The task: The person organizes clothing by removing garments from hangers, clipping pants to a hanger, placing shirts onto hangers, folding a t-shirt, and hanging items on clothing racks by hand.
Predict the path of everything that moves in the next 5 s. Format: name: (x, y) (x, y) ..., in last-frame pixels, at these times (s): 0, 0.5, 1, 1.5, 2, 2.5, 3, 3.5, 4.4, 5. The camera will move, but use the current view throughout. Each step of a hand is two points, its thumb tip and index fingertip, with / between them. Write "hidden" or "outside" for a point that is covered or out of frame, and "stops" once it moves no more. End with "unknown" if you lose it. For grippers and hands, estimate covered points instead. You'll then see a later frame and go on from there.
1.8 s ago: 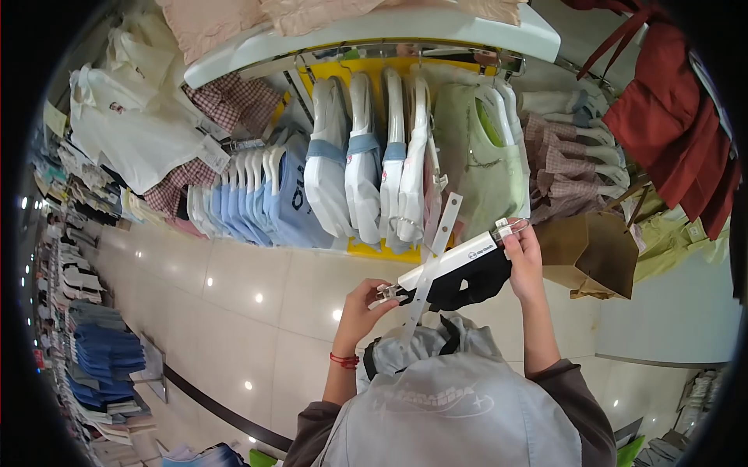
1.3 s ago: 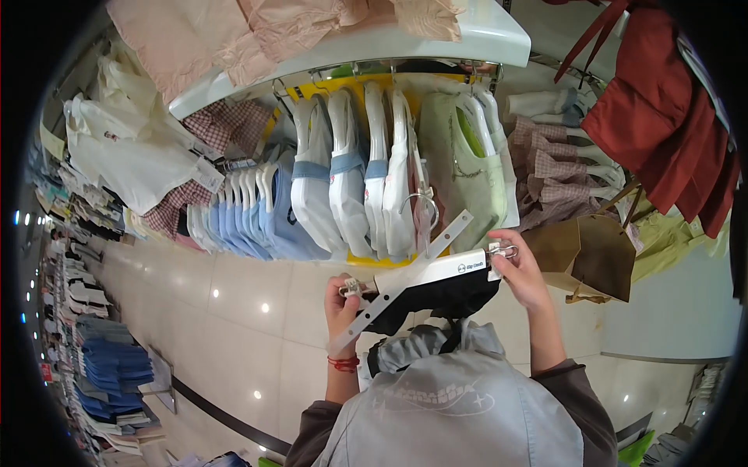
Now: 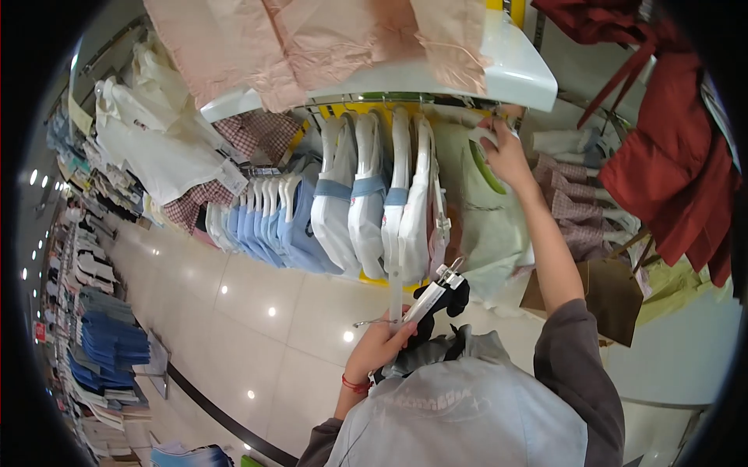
black shorts on white clip hanger: (435, 299) (420, 295) (434, 293) (472, 331) (496, 351) (466, 338) (365, 322) (427, 306) (448, 331) (441, 319)
light green t-shirt on white hanger: (486, 210) (508, 228) (521, 268) (498, 263) (416, 334) (456, 284) (476, 309) (422, 373) (446, 366) (441, 350)
translucent plastic strip with holes: (395, 292) (382, 316) (405, 321) (491, 332) (483, 336) (476, 340) (338, 373) (374, 379) (441, 353) (425, 332)
left hand: (411, 324)/(412, 330) (395, 310)/(387, 304) (416, 311)/(410, 305) (484, 356)/(475, 340) (486, 360)/(477, 351) (450, 362)/(453, 349) (337, 328)/(339, 317) (449, 348)/(453, 325) (389, 378)/(413, 376) (408, 344)/(421, 342)
right hand: (483, 139)/(484, 126) (528, 196)/(528, 172) (566, 264)/(566, 244) (534, 281)/(530, 254) (466, 336)/(458, 314) (485, 269)/(482, 256) (541, 304)/(520, 292) (465, 361)/(443, 354) (502, 351)/(487, 338) (473, 350)/(465, 334)

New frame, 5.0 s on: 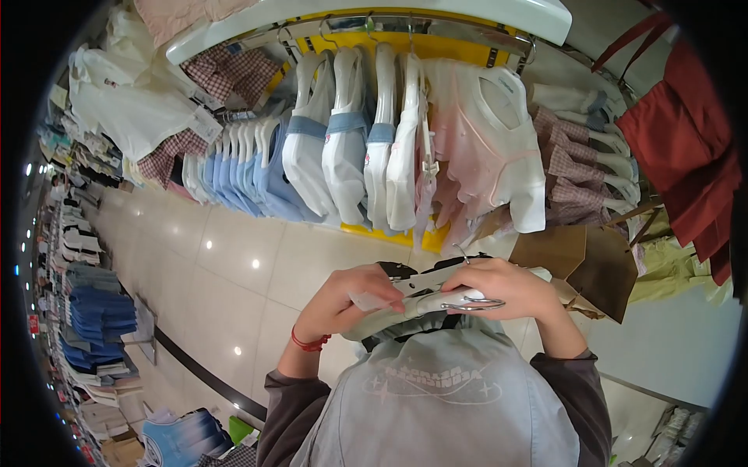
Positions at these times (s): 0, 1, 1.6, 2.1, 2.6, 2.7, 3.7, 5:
black shorts on white clip hanger: (423, 273) (446, 283) (451, 282) (427, 272) (364, 270) (349, 270) (244, 284) (231, 273)
light green t-shirt on white hanger: (423, 308) (439, 326) (473, 325) (456, 317) (363, 335) (353, 336) (302, 340) (305, 303)
translucent plastic strip with holes: (403, 288) (430, 308) (459, 324) (429, 308) (328, 294) (313, 292) (226, 303) (240, 269)
left hand: (384, 302)/(398, 300) (423, 310)/(439, 308) (457, 337)/(471, 319) (455, 318)/(455, 289) (356, 338)/(358, 306) (346, 337)/(348, 308) (291, 330)/(290, 312) (299, 293)/(295, 281)
right hand: (460, 311)/(450, 292) (455, 318)/(459, 286) (469, 323)/(472, 294) (460, 317)/(465, 289) (377, 290)/(392, 292) (363, 292)/(377, 296) (265, 299)/(275, 303) (248, 241)/(252, 225)

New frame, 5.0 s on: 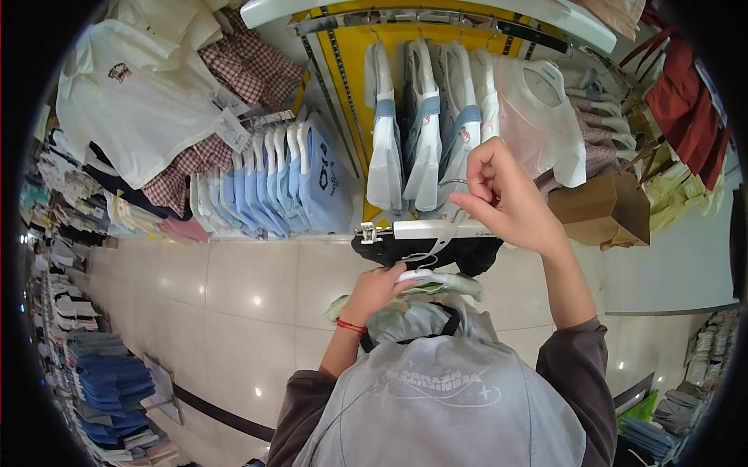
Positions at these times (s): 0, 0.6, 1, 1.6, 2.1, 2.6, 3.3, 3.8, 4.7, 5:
black shorts on white clip hanger: (430, 243) (438, 248) (417, 254) (427, 253) (459, 229) (453, 265) (447, 239) (454, 238) (459, 266) (429, 263)
light green t-shirt on white hanger: (421, 292) (418, 289) (425, 300) (437, 311) (427, 313) (434, 323) (430, 321) (429, 319) (425, 299) (437, 307)
translucent plastic strip with holes: (446, 233) (421, 252) (438, 262) (483, 240) (514, 190) (446, 257) (454, 249) (463, 249) (462, 250) (458, 279)
left hand: (414, 283)/(400, 274) (405, 281)/(389, 268) (421, 293)/(407, 280) (434, 333)/(416, 305) (419, 318)/(398, 295) (441, 328)/(421, 300) (439, 329)/(421, 300) (436, 328)/(417, 299) (412, 291)/(387, 275) (441, 310)/(415, 285)
right hand: (455, 198)/(475, 174) (467, 249)/(458, 221) (451, 255)/(449, 241) (462, 229)/(474, 219) (490, 210)/(491, 204) (465, 246)/(453, 238) (486, 223)/(460, 204) (500, 232)/(478, 212) (491, 262)/(480, 239) (453, 282)/(449, 242)

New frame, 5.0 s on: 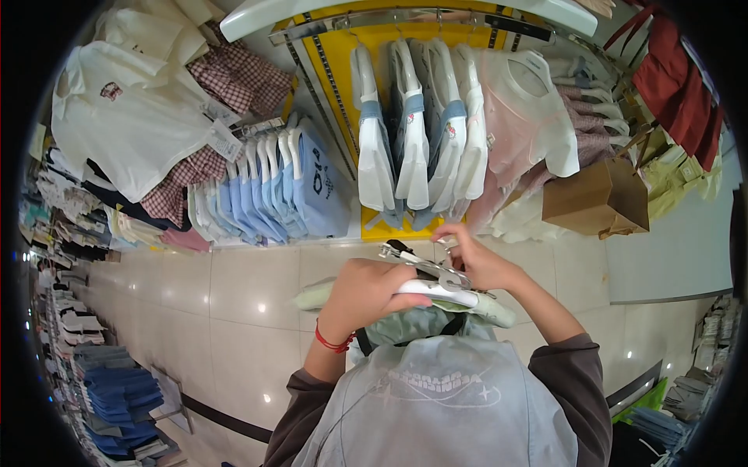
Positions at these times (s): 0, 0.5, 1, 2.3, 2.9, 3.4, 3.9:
black shorts on white clip hanger: (418, 260) (398, 292) (423, 262) hidden (453, 248) (398, 230) hidden
light green t-shirt on white hanger: (425, 304) (403, 324) (420, 300) (417, 250) (438, 162) (439, 166) (457, 219)
translucent plastic strip with holes: (449, 276) (442, 330) hidden hidden hidden hidden hidden
left hand: (428, 306)/(402, 283) (437, 368)/(409, 347) (423, 299)/(397, 279) (395, 234)/(403, 209) (414, 268)/(411, 254) (363, 230)/(343, 212) (417, 221)/(415, 207)
right hand: (444, 278)/(438, 238) (428, 301)/(415, 266) (438, 283)/(424, 273) (489, 227)/(470, 200) (517, 96)/(516, 76) (504, 134)/(500, 114) (500, 207)/(488, 176)

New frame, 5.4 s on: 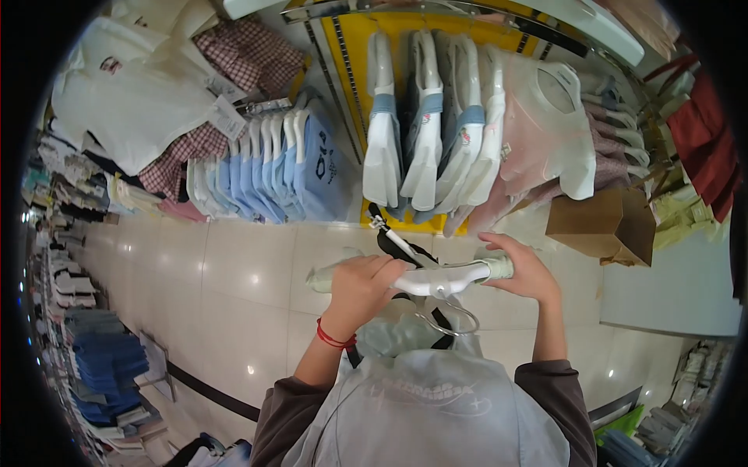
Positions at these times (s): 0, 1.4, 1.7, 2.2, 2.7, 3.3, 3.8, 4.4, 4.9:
black shorts on white clip hanger: (402, 243) (459, 255) (513, 245) (497, 233) (495, 224) (486, 208) (533, 210) (535, 215) hidden
light green t-shirt on white hanger: (423, 286) (563, 246) (567, 237) (573, 183) (563, 180) (561, 201) (582, 170) (539, 141) (522, 139)
left hand: (400, 284)/(399, 270) (517, 141)/(517, 105) (493, 114)/(498, 96) (493, 115)/(494, 96) (504, 148)/(495, 136) (468, 125)/(462, 116) (465, 147)/(467, 130) (480, 158)/(480, 144) (506, 164)/(507, 132)
right hand: (487, 279)/(486, 233) (635, 300)/(641, 281) (604, 244)/(604, 225) (614, 183)/(613, 157) (602, 165)/(602, 147) (613, 203)/(610, 186) (618, 168)/(615, 147) (559, 109)/(558, 97) (547, 123)/(555, 109)

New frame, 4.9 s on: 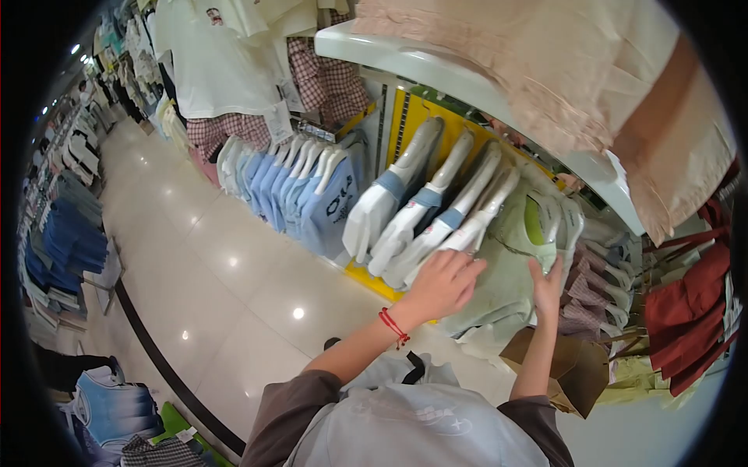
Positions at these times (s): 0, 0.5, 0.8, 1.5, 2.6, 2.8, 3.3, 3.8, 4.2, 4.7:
white t-shirt with denim overalls on hanger: (383, 196) (394, 182) (386, 183) (371, 210) (319, 237) (279, 221) (294, 224) (355, 195) (391, 189) (394, 183)
left hand: (471, 284)/(482, 258) (398, 229)/(395, 195) (380, 241)/(385, 209) (341, 253)/(352, 243) (271, 266)/(276, 257) (246, 198)/(262, 173) (296, 197)/(294, 183) (379, 142)/(387, 129) (407, 132)/(413, 130) (416, 137)/(416, 134)
right hand: (533, 261)/(550, 250) (404, 199)/(435, 174) (410, 184)/(435, 167) (390, 187)/(392, 155) (364, 235)/(362, 202) (348, 256)/(346, 225) (338, 263)/(356, 240) (364, 235)/(394, 220) (365, 207)/(391, 193) (371, 198)/(392, 190)

